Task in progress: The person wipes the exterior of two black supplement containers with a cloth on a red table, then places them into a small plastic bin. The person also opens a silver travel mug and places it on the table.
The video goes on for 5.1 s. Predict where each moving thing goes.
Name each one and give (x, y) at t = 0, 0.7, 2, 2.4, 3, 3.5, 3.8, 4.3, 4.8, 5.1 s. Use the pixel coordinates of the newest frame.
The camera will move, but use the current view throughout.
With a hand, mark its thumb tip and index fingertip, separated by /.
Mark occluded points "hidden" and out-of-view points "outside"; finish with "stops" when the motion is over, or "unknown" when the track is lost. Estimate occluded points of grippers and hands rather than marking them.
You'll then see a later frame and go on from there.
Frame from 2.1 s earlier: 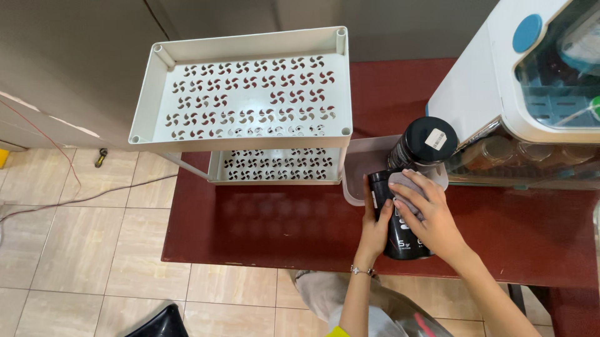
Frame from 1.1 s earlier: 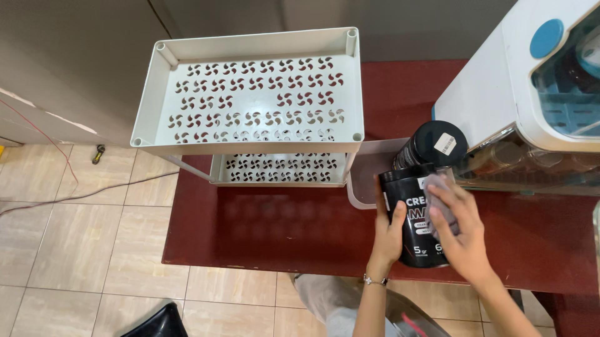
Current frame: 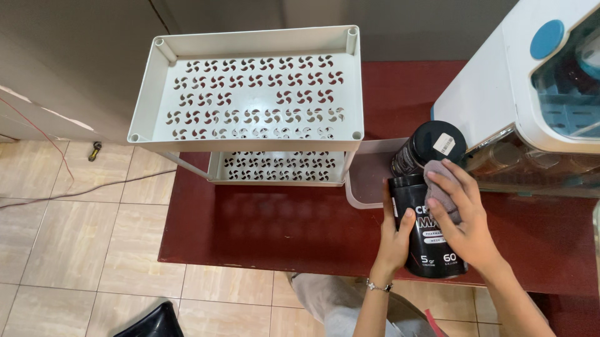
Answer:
black Creatine Matrix tub: (427, 226) (420, 224) (419, 215) (414, 213) (414, 214) (418, 214) (427, 223) (422, 222) (417, 216) (431, 224)
grey-lilac cloth: (441, 187) (434, 204) (433, 190) (408, 206) (415, 200) (426, 202) (444, 197) (427, 204) (456, 218) (468, 202)
left hand: (411, 210)/(385, 181) (408, 207)/(383, 181) (399, 200)/(379, 178) (401, 204)/(378, 179) (400, 203)/(379, 179) (402, 200)/(382, 177) (406, 205)/(388, 180) (407, 206)/(385, 177) (392, 201)/(371, 177) (404, 208)/(385, 181)
right hand: (431, 202)/(430, 177) (424, 222)/(423, 200) (422, 203)/(424, 177) (401, 227)/(395, 204) (408, 220)/(403, 199) (416, 220)/(414, 198) (436, 209)/(436, 185) (420, 227)/(417, 205) (447, 232)/(450, 204) (464, 200)/(459, 177)

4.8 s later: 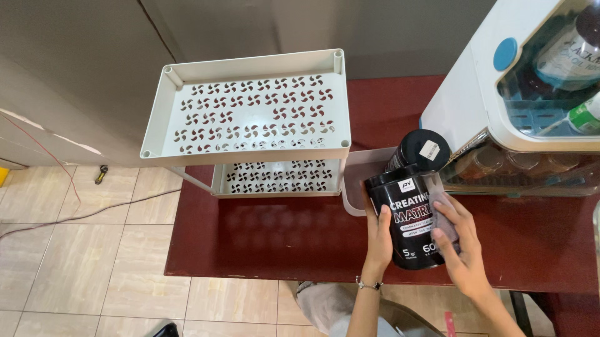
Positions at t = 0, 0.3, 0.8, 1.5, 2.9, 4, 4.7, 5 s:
black Creatine Matrix tub: (408, 218) (421, 226) (425, 215) (416, 226) (389, 230) (391, 230) (390, 233) (402, 237)
grey-lilac cloth: (442, 217) (455, 204) (465, 206) (443, 213) (418, 235) (421, 239) (407, 236) (436, 223)
left hand: (383, 205)/(364, 183) (395, 211)/(377, 187) (390, 206)/(379, 183) (410, 229)/(383, 199) (377, 233)/(356, 209) (381, 229)/(354, 205) (379, 233)/(360, 210) (375, 236)/(363, 211)
right hand: (435, 231)/(437, 205) (450, 202)/(446, 180) (436, 226)/(459, 182) (437, 232)/(438, 201) (417, 247)/(406, 228) (418, 262)/(407, 236) (401, 254)/(394, 235) (431, 225)/(426, 202)

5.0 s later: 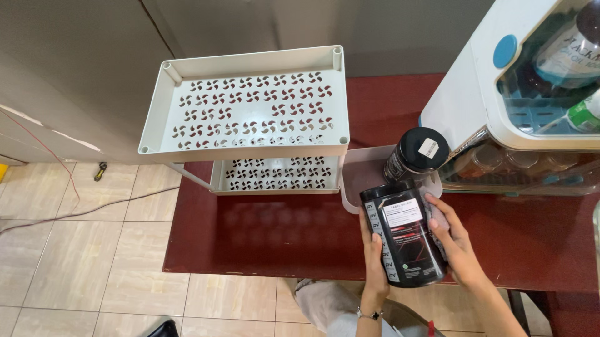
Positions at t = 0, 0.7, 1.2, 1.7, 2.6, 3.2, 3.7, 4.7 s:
black Creatine Matrix tub: (402, 234) (409, 231) (402, 232) (424, 244) (398, 220) stops
grey-lilac cloth: (437, 220) (444, 228) (434, 235) (445, 220) (414, 223) (414, 219) (414, 200) (410, 220)
left hand: (375, 233)/(364, 208) (405, 231)/(371, 204) (394, 228)/(370, 204) (416, 239)/(391, 210) (392, 216)/(367, 193) (388, 213)/(368, 190) (386, 212)/(366, 190) (382, 211)/(366, 191)
right hand: (431, 222)/(427, 200) (434, 242)/(437, 210) (437, 239)/(426, 221) (439, 225)/(441, 203) (409, 233)/(404, 213) (407, 232)/(402, 212) (406, 217)/(403, 193) (403, 235)/(399, 216)

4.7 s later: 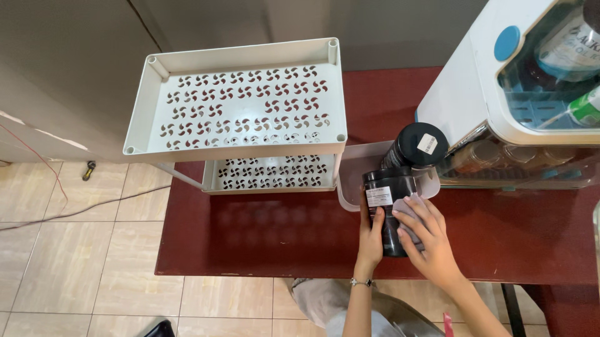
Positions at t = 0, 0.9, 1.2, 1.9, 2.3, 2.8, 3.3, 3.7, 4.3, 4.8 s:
black Creatine Matrix tub: (394, 213) (395, 214) (393, 214) (383, 216) (397, 227) (407, 236) (398, 235) (406, 235) (397, 234) (409, 244)
grey-lilac cloth: (408, 216) (429, 230) (409, 226) (399, 228) (433, 213) (417, 198) (402, 226) (437, 219) (425, 233) (420, 204)
left hand: (379, 208)/(363, 187) (378, 208)/(364, 189) (376, 208)/(364, 188) (367, 211)/(357, 191) (362, 221)/(364, 198) (390, 229)/(376, 204) (380, 230)/(369, 207) (372, 231)/(372, 208) (390, 225)/(367, 201) (387, 230)/(375, 209)
right hand: (401, 231)/(397, 212) (422, 226)/(424, 203) (402, 242)/(400, 216) (388, 243)/(391, 217) (433, 208)/(427, 186) (403, 213)/(405, 188) (391, 241)/(390, 220) (427, 228)/(430, 197) (408, 258)/(415, 218) (412, 218)/(410, 195)

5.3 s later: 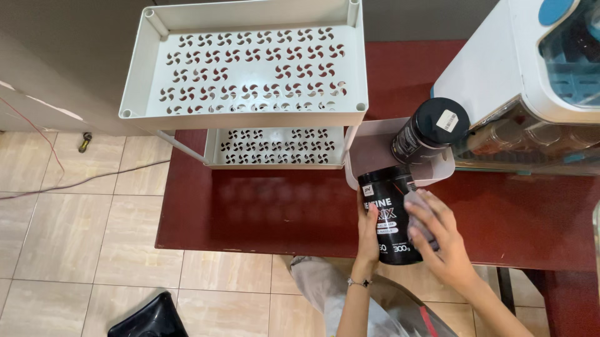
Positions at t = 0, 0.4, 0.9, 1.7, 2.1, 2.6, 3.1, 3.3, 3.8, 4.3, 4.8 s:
black Creatine Matrix tub: (393, 216) (412, 232) (398, 221) (407, 226) (408, 229) (396, 207) (391, 187) (393, 166) (394, 140) (390, 137) (390, 135)
grey-lilac cloth: (421, 216) (449, 198) (420, 202) (413, 199) (435, 192) (445, 219) (444, 230) (453, 224) stops
left hand: (371, 204)/(365, 185) (393, 216)/(385, 191) (379, 207)/(371, 184) (389, 210)/(377, 188) (378, 215)/(381, 197) (379, 208)/(354, 182) (402, 205)/(360, 174) (413, 195)/(360, 160) (406, 168)/(368, 140) (397, 165)/(363, 145) (396, 163)/(362, 144)
right hand: (413, 230)/(408, 204) (443, 195)/(445, 171) (409, 217)/(408, 195) (405, 218)/(399, 203) (429, 205)/(430, 184) (437, 231)/(440, 205) (439, 218)/(442, 197) (422, 211)/(445, 172) (404, 184)/(411, 157) (398, 183)/(407, 156) (400, 186)/(401, 166)

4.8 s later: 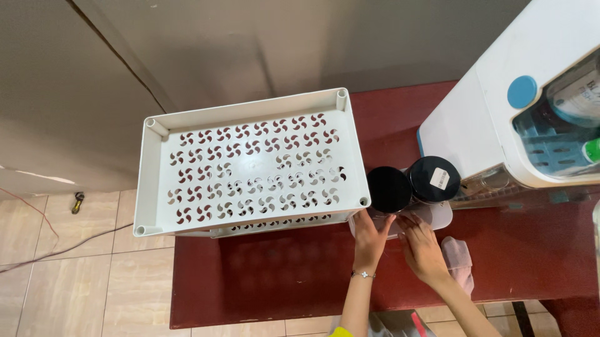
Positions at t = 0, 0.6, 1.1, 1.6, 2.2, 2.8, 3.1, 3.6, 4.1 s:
left hand: (395, 216)/(361, 199) (402, 246)/(386, 224) (469, 278)/(468, 258) outside/(551, 321) outside outside outside outside outside
right hand: (402, 238)/(401, 219) (414, 262)/(415, 232) (492, 289)/(509, 261) outside outside outside outside outside outside

